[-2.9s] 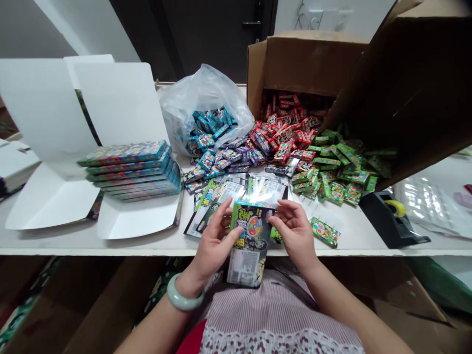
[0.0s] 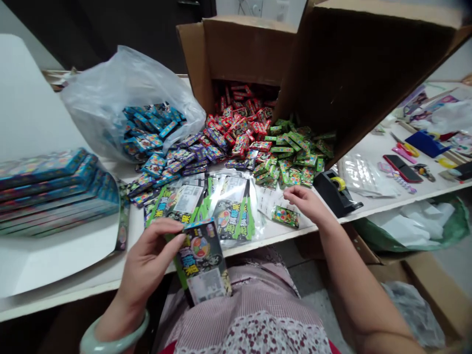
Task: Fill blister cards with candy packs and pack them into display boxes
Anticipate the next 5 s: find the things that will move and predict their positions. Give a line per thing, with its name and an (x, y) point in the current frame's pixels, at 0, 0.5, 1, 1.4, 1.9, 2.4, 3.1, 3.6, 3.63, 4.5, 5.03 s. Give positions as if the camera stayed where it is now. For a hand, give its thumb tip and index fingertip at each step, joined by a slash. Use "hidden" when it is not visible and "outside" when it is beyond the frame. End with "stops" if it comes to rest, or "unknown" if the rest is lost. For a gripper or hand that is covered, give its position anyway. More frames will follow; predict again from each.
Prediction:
filled green and black candy card: (202, 264) (177, 283) (165, 285) (80, 281) outside outside stops
green and black card in clear sleeve: (232, 207) (232, 207) (232, 207) (232, 207) (232, 207) (228, 211) (210, 203) (192, 215) (194, 214) (216, 200) (202, 201)
left hand: (183, 234)/(181, 232) (182, 237)/(185, 237) (184, 235)/(177, 235) (80, 288)/(93, 256) (18, 187)/(34, 167) (226, 228)/(218, 202) (212, 203)/(214, 188) (191, 201)/(194, 192) (192, 201)/(195, 194) (212, 217)/(214, 208) (205, 235)/(210, 226)
right hand: (283, 194)/(285, 198) (193, 227)/(202, 229) (186, 227)/(194, 226) (179, 218)/(183, 218) (205, 230)/(207, 232) (226, 203)/(230, 180) (232, 187)/(232, 190) (214, 205)/(217, 177) (212, 209)/(215, 187) (220, 196)/(223, 189) (213, 225)/(222, 220)

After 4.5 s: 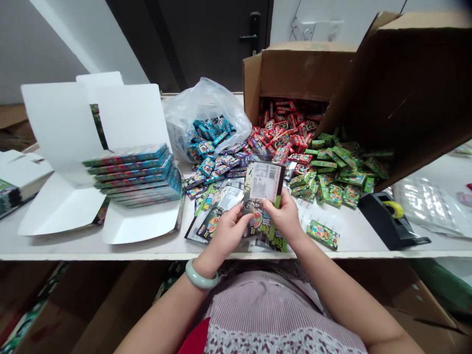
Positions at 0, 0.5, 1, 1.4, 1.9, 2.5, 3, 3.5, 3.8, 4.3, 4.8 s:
green and black card in clear sleeve: (263, 201) (250, 199) (245, 225) (253, 246) (258, 259) (252, 256) (248, 261) (247, 262) (251, 261) (257, 258) (268, 249)
left hand: (255, 215)/(255, 208) (247, 230)/(250, 224) (236, 200)/(236, 198) (243, 221)/(242, 207) (242, 222)/(246, 221) (242, 219)/(242, 213) (247, 217)/(245, 217) (241, 228)/(244, 230) (245, 232)/(245, 227) (246, 225)/(248, 223) (245, 219)/(246, 218)
right hand: (263, 198)/(265, 192) (254, 223)/(260, 220) unknown

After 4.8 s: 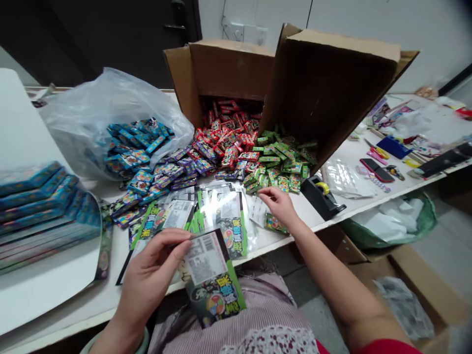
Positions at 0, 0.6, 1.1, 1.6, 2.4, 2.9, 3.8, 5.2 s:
green and black card in clear sleeve: (212, 277) (215, 274) (210, 288) (208, 285) hidden hidden (167, 241) (188, 244)
green candy pack: hidden hidden hidden hidden (273, 177) (257, 196) (229, 208) (217, 224)
left hand: (189, 243)/(190, 241) (193, 242)/(195, 238) (202, 243)/(205, 240) (203, 241)/(200, 240) unknown
right hand: (259, 198)/(254, 197) (268, 200)/(267, 203) (205, 233)/(211, 239) (203, 229)/(210, 233) (271, 185)/(274, 176) (265, 200)/(261, 189) (239, 212)/(235, 193) (229, 240)/(208, 213)

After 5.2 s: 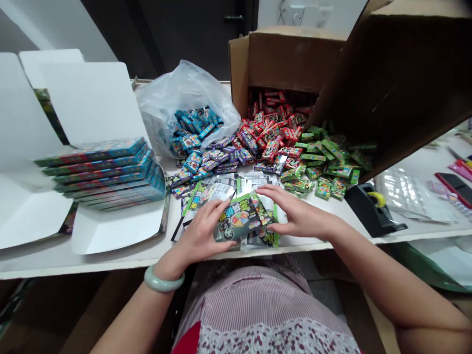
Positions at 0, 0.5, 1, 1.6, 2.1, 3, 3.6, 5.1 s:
green and black card in clear sleeve: (230, 221) (223, 214) (215, 210) (217, 216) (225, 219) (226, 220) (211, 215) (227, 230)
red candy pack: hidden (272, 147) (272, 170) (267, 196) (261, 206) (249, 206) hidden hidden
purple candy pack: hidden hidden hidden hidden hidden hidden (266, 161) (258, 221)
left hand: (234, 241)/(233, 201) (225, 228)/(223, 194) (219, 223)/(214, 190) (220, 232)/(216, 197) (228, 235)/(228, 197) (227, 240)/(228, 201) (215, 231)/(210, 196) (227, 250)/(230, 209)
right hand: (268, 226)/(253, 197) (268, 153)/(276, 140) (277, 170)/(277, 156) (268, 207)/(263, 180) (268, 221)/(257, 198) (255, 222)/(247, 198) (270, 165)/(266, 162) (266, 231)/(248, 208)

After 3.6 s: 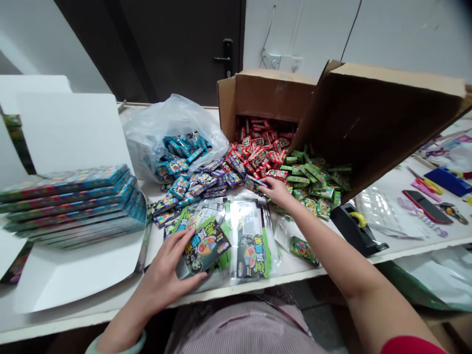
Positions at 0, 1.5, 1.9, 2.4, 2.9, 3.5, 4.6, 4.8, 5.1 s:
green and black card in clear sleeve: (198, 250) (215, 266) (213, 261) (188, 264) (164, 267) (197, 263) (222, 270) (221, 264) (221, 264)
purple candy pack: (255, 185) (249, 253) hidden hidden hidden hidden hidden hidden hidden
blue candy pack: hidden (176, 193) (176, 193) (171, 195) (186, 191) (252, 226) (259, 265) (250, 256) (240, 248)
left hand: (202, 267)/(197, 228) (216, 290)/(219, 241) (218, 284)/(215, 237) (188, 295)/(180, 244) (170, 288)/(158, 244) (200, 283)/(197, 240) (219, 294)/(224, 244) (220, 290)/(220, 242) (222, 286)/(217, 241)
right hand: (259, 189)/(255, 186) (257, 264)/(238, 240) (242, 247)/(233, 233) (183, 197)/(177, 193) (193, 188)/(197, 190) (250, 220)/(244, 217) (265, 267)/(243, 242) (256, 270)/(241, 233) (246, 262)/(240, 241)

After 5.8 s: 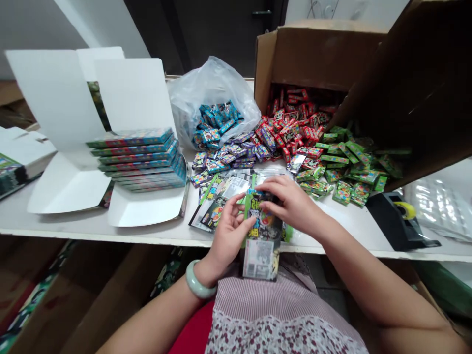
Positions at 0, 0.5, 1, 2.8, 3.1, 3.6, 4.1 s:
green and black card in clear sleeve: (263, 236) (255, 253) (253, 256) (217, 263) (220, 257) (225, 248) (231, 247)
left hand: (254, 217)/(243, 194) (248, 243)/(239, 211) (246, 238)/(242, 211) (211, 229)/(215, 218) (210, 230)/(215, 220) (210, 229)/(215, 219) (218, 256)/(225, 230)
right hand: (260, 203)/(253, 191) (252, 225)/(247, 219) (253, 228)/(245, 215) (239, 258)/(221, 256) unknown

